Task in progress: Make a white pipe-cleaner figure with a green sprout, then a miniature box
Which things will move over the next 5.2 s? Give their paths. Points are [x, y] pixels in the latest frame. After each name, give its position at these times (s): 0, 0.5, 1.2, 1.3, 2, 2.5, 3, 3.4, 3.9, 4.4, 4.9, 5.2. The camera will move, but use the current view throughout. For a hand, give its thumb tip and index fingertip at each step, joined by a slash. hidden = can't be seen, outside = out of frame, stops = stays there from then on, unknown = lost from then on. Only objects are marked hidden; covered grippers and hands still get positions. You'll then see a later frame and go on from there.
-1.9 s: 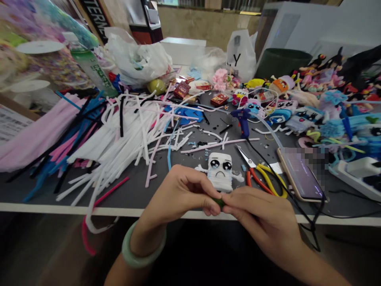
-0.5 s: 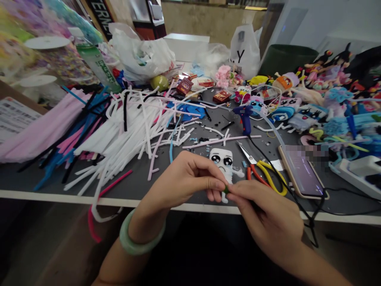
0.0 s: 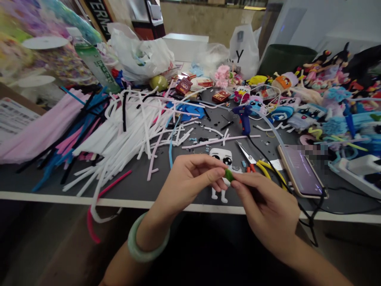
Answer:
green pipe cleaner: [229, 176] [228, 178] [230, 179] [229, 178] [230, 171] [227, 173] [227, 174] [229, 175] [230, 176] [233, 172] stops
left hand: [230, 172]/[230, 171] [230, 174]/[231, 177] [229, 170]/[227, 172] [229, 169]/[227, 170] [233, 174]/[231, 171] [230, 173]/[230, 176] [233, 178]/[231, 180] [236, 182]/[233, 183] [234, 181]/[230, 181] [235, 175]/[233, 175] [235, 171]/[234, 170] [235, 171]/[232, 169]
right hand: [236, 184]/[230, 179] [234, 181]/[227, 180] [232, 180]/[224, 179] [233, 180]/[222, 176] [233, 179]/[233, 174] [239, 179]/[232, 177] [240, 177]/[233, 176] [242, 177]/[236, 177] [240, 175]/[241, 179] [242, 175]/[237, 177] [242, 176]/[234, 179] [241, 178]/[232, 178]

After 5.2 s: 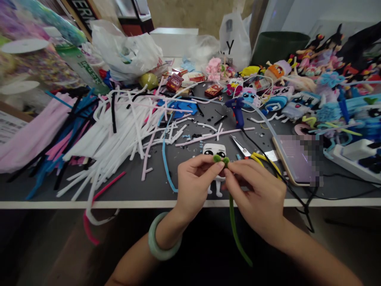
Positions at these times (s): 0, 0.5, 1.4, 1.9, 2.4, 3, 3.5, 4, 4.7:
green pipe cleaner: [224, 163] [224, 164] [224, 171] [227, 177] [224, 175] [222, 175] [229, 183] stops
left hand: [225, 164]/[222, 162] [228, 165]/[223, 163] [221, 156]/[224, 150] [226, 165]/[230, 166] [228, 164]/[225, 163] [223, 166]/[223, 165] [234, 178]/[230, 173] [229, 173]/[225, 173] [226, 173]/[224, 174]
right hand: [231, 171]/[222, 172] [229, 171]/[225, 173] [226, 165]/[229, 175] [227, 169]/[233, 174] [225, 168]/[225, 168] [219, 172]/[222, 169] [226, 184]/[232, 190] [292, 137]/[284, 137] [302, 141]/[294, 141]

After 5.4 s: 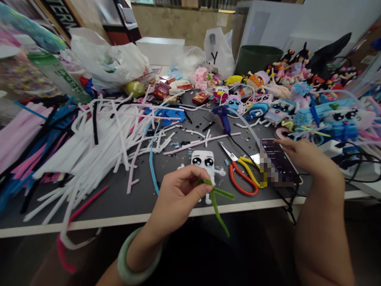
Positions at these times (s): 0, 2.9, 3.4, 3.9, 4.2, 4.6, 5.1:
right hand: [282, 146]/[275, 142] [277, 149]/[278, 156] unknown

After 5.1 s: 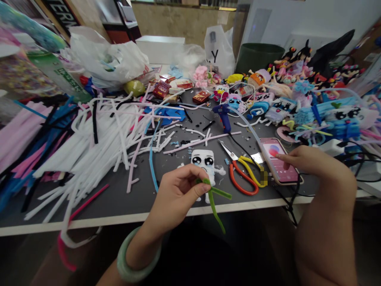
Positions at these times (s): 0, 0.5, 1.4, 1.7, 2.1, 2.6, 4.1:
green pipe cleaner: [211, 191] [211, 192] [212, 191] [212, 191] [212, 191] [211, 188] [216, 185]
right hand: [275, 155]/[287, 170] [280, 151]/[286, 168] [280, 152]/[287, 169] [280, 152]/[284, 166] [279, 152]/[282, 164] [300, 142]/[297, 154] [215, 196]/[215, 200]

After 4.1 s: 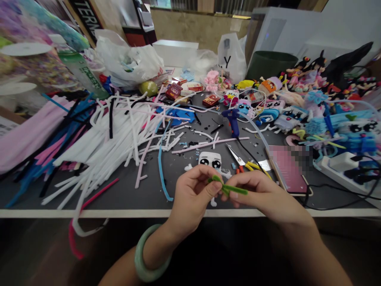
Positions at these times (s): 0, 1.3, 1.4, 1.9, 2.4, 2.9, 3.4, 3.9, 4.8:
green pipe cleaner: [226, 188] [227, 213] [227, 212] [225, 202] [222, 186] [224, 183] [221, 182] [219, 186] [223, 190]
left hand: [225, 182]/[218, 183] [230, 215]/[238, 208] [229, 213]/[236, 204] [224, 199]/[225, 186] [218, 184]/[215, 170] [219, 177]/[214, 166] [220, 185]/[219, 169] [219, 190]/[222, 175] [221, 189]/[215, 164]
right hand: [225, 199]/[224, 203] [231, 228]/[227, 226] [231, 226]/[225, 224] [224, 213]/[228, 210] [226, 189]/[225, 195] [223, 189]/[225, 196] [218, 195]/[222, 195] [219, 193]/[221, 199] [224, 195]/[218, 188]

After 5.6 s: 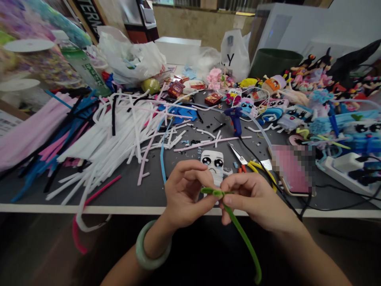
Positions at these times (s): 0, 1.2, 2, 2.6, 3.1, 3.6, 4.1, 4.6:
green pipe cleaner: [221, 197] [224, 176] [218, 186] [218, 184] [220, 178] [228, 186] [226, 185] [220, 179]
left hand: [223, 194]/[210, 171] [214, 170]/[214, 162] [215, 180]/[210, 169] [210, 187]/[216, 180] [215, 178]/[224, 175] [220, 188]/[234, 200] [218, 184]/[221, 190] [218, 176]/[205, 171]
right hand: [220, 202]/[221, 201] [218, 176]/[223, 174] [218, 180]/[213, 195] [217, 187]/[220, 189] [227, 183]/[222, 180] [229, 182]/[229, 187] [224, 187]/[223, 191] [227, 186]/[223, 183]

